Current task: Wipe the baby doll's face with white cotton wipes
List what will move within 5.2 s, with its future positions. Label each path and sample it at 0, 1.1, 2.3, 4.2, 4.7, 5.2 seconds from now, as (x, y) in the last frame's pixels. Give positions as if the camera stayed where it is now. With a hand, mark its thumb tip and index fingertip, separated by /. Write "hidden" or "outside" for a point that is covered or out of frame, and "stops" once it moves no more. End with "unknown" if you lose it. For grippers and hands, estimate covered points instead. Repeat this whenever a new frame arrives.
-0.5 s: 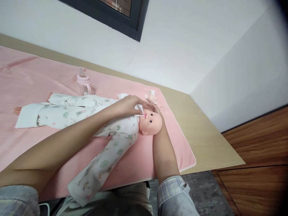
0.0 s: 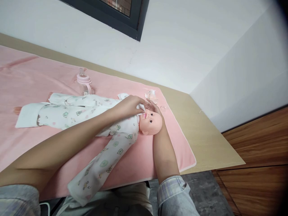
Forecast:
white cotton wipe: (141, 108) (145, 111) (132, 97) (154, 96) stops
pink baby bottle: (85, 85) (85, 85) (85, 85) (81, 83) (85, 82) (112, 78)
clear bottle cap: (163, 109) (163, 109) hidden (164, 108) (165, 107) (167, 85)
left hand: (142, 111)/(145, 111) (145, 113)/(149, 114) (137, 89)/(134, 90) (96, 90)/(81, 78) (93, 87)/(87, 77) (118, 85)/(116, 68)
right hand: (151, 101)/(148, 99) (151, 100)/(147, 98) (140, 105)/(135, 100) (162, 110)/(167, 105) (163, 108)/(168, 105) (164, 85)/(171, 79)

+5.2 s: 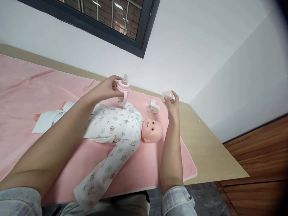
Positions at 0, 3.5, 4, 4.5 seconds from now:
pink baby bottle: (122, 92) (169, 110) (169, 110) (175, 104)
right hand: (164, 96)/(171, 91) (168, 109)/(175, 107) (166, 111)/(174, 107) (170, 105)/(177, 101)

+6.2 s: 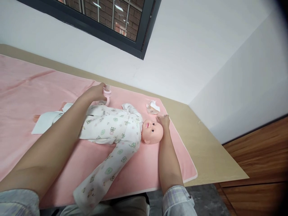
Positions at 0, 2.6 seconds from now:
left hand: (107, 98)/(107, 89) (165, 117)/(159, 123)
right hand: (159, 117)/(163, 116) (148, 136)/(152, 129)

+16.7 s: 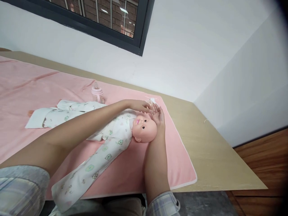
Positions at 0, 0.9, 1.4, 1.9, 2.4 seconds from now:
white cotton wipe: hidden (145, 106) (140, 105) (130, 119) (131, 120)
right hand: (159, 107)/(155, 107) (155, 106)/(151, 107) (158, 106)/(153, 105) (150, 108)/(147, 107) (148, 107)/(146, 106)

